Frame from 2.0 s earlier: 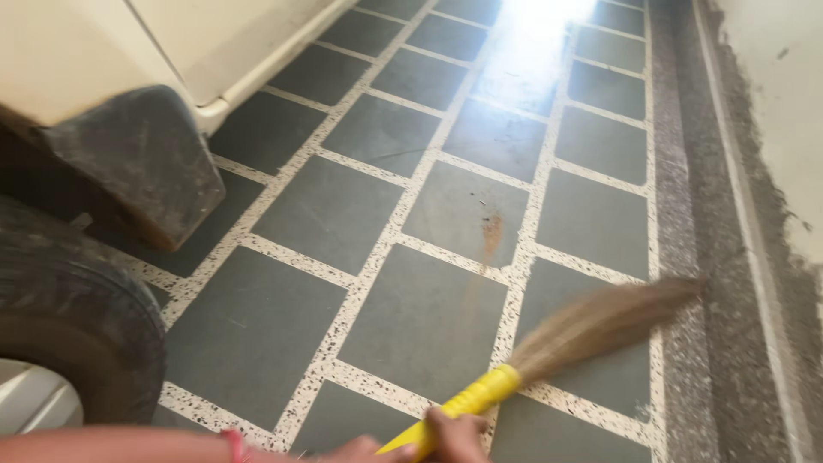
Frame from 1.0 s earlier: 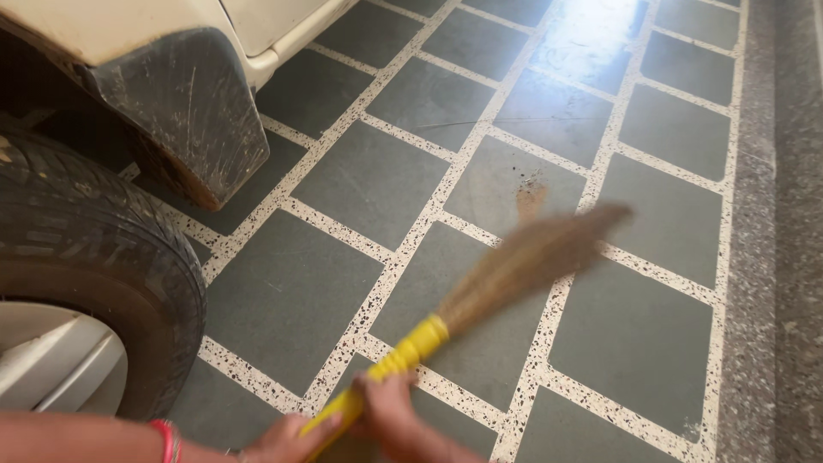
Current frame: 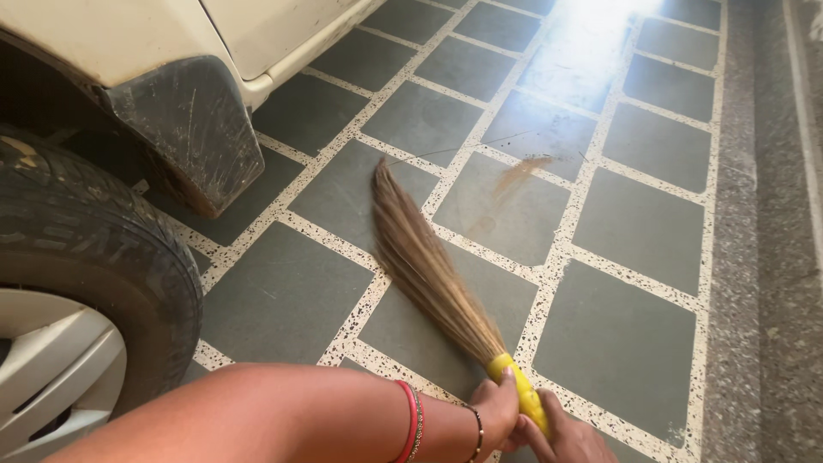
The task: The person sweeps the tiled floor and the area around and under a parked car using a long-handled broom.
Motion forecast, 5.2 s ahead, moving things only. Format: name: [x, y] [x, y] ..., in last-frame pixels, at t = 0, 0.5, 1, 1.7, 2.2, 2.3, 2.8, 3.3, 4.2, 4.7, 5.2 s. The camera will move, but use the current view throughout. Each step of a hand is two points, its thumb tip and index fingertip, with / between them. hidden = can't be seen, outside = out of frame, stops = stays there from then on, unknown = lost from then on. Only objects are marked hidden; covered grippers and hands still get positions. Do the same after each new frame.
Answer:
grass broom with yellow handle: [502, 369] [573, 313] [423, 339] [532, 297] [376, 316] [395, 310] [529, 288] [357, 303] [484, 228] [397, 247] [561, 213]
left hand: [507, 362]/[511, 390] [508, 357]/[514, 390] [455, 342]/[465, 372] [438, 349]/[443, 375] [435, 359]/[452, 387] [441, 359]/[454, 384] [452, 354]/[462, 381] [444, 347]/[460, 379] [445, 324]/[457, 350] [457, 309]/[472, 334] [471, 297]/[479, 317]
right hand: [524, 419]/[543, 386] [572, 347]/[599, 345] [475, 432]/[490, 365] [546, 384]/[574, 376] [454, 437]/[456, 378] [468, 430]/[469, 372] [551, 391]/[578, 353] [456, 408]/[457, 351] [507, 339]/[537, 314] [472, 348]/[481, 303] [563, 304]/[584, 298]

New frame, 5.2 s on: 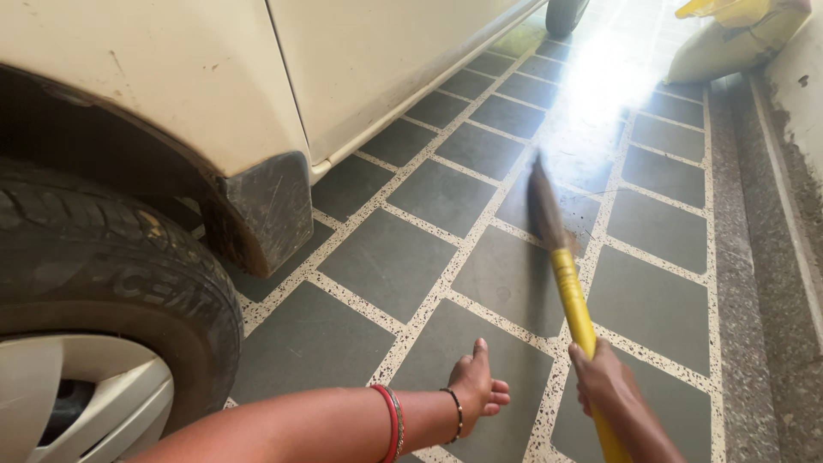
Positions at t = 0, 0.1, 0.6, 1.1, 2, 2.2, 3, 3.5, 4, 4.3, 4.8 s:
grass broom with yellow handle: [562, 262] [554, 251] [373, 300] [510, 270] [333, 264] [404, 203] [257, 215] [397, 166] [201, 241] [146, 301] [356, 220]
left hand: [478, 341]/[485, 361] [476, 337]/[483, 359] [451, 358]/[475, 394] [469, 347]/[474, 380] [417, 290]/[423, 307] [454, 275]/[474, 290] [339, 267]/[354, 278] [366, 270]/[368, 287] [270, 279]/[287, 298] [261, 315]/[270, 330] [381, 262]/[371, 268]
right hand: [566, 349]/[586, 344] [552, 348]/[578, 340] [458, 395]/[465, 355] [536, 367]/[559, 350] [483, 372]/[505, 366] [478, 325]/[500, 327] [369, 305]/[371, 283] [411, 261]/[415, 275] [310, 323]/[311, 325] [321, 350]/[319, 333] [380, 303]/[381, 326]

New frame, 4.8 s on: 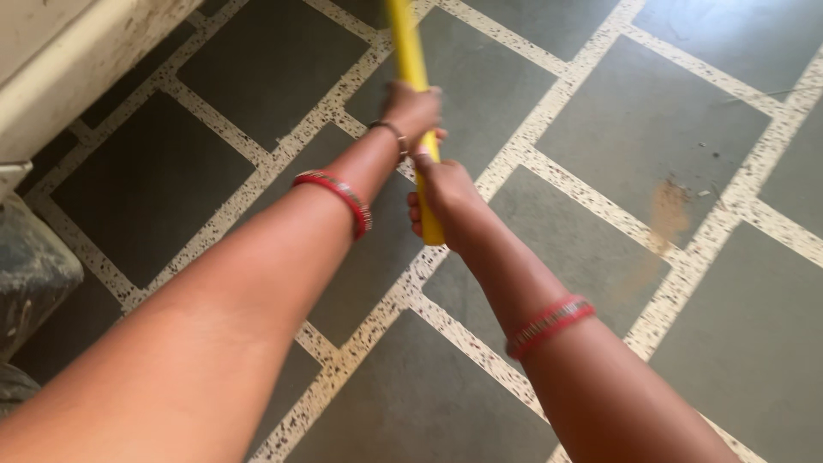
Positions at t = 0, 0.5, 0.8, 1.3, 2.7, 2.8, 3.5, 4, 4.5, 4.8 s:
grass broom with yellow handle: [401, 19] outside [213, 33] outside [704, 76] [758, 105] [728, 131] [573, 219] [735, 66] [729, 191]
left hand: [436, 90]/[425, 98] [478, 119]/[468, 137] [297, 106]/[323, 117] [444, 73]/[437, 87] [550, 200]/[530, 209] [553, 219]/[530, 219] [540, 251]/[512, 260] [399, 277]/[388, 283] [560, 171]/[523, 188] [563, 238]/[513, 259]
right hand: [419, 146]/[420, 176] [443, 192]/[442, 197] [355, 157]/[360, 163] [436, 153]/[423, 170] [592, 144]/[578, 167] [605, 166]/[599, 180] [579, 200]/[572, 212] [440, 251]/[444, 260] [601, 128]/[596, 131] [605, 206]/[597, 218]

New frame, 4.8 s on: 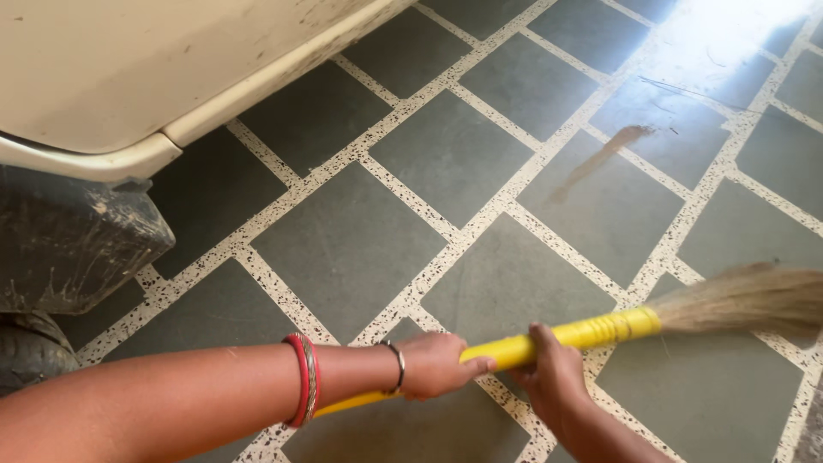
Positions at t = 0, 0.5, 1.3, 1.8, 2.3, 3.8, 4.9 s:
grass broom with yellow handle: [638, 322] [683, 246] [767, 317] [762, 330] [747, 337] [772, 240] [672, 213]
left hand: [493, 364]/[449, 382] [578, 330]/[540, 362] [597, 386]/[554, 413] [621, 378]/[565, 404] [613, 382]/[558, 403] [702, 373]/[680, 393] [598, 329]/[577, 362]
right hand: [538, 324]/[533, 333] [599, 276]/[603, 283] [639, 328]/[645, 333] [659, 322]/[659, 332] [638, 334]/[634, 339] [701, 279]/[716, 281] [633, 314]/[650, 309]

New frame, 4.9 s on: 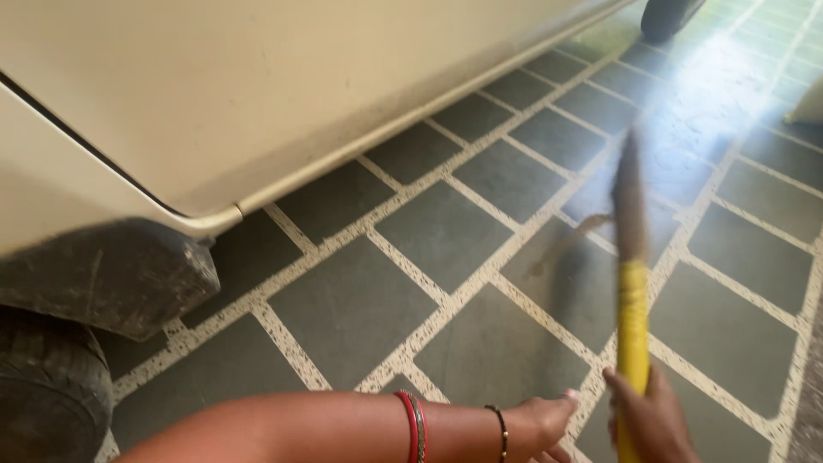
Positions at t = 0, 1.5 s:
grass broom with yellow handle: [631, 277] [491, 276]
left hand: [575, 390]/[560, 424] [490, 338]/[495, 371]
right hand: [607, 373]/[623, 367] [533, 361]/[551, 337]

